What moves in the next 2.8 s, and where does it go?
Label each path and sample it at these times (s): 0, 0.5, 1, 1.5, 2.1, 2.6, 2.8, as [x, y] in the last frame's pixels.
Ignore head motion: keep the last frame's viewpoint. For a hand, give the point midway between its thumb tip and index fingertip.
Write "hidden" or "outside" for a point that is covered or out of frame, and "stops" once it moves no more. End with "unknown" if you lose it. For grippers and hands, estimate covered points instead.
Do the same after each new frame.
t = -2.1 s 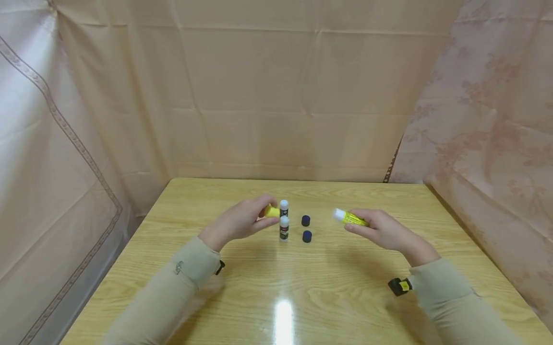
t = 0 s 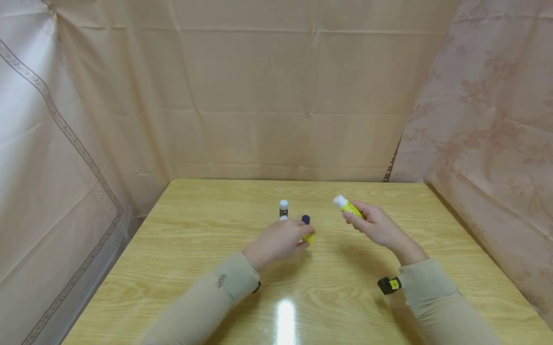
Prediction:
yellow glue stick cap: [308, 238] [309, 246] [311, 253] stops
left hand: [311, 241] [310, 250] [310, 255] [312, 259] [312, 254] [307, 241] [303, 237]

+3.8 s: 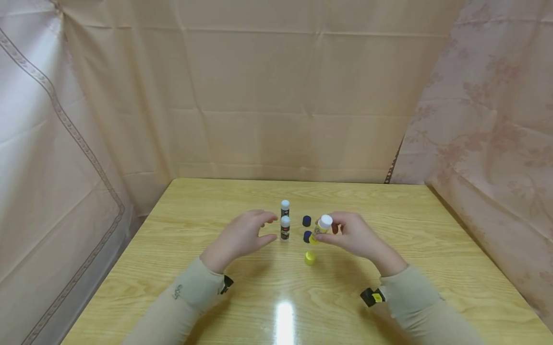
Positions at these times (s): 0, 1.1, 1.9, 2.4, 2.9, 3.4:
yellow glue stick: [321, 229] [292, 245] [286, 250] stops
left hand: [278, 229] [261, 233] stops
right hand: [318, 236] [292, 252] [284, 255] stops

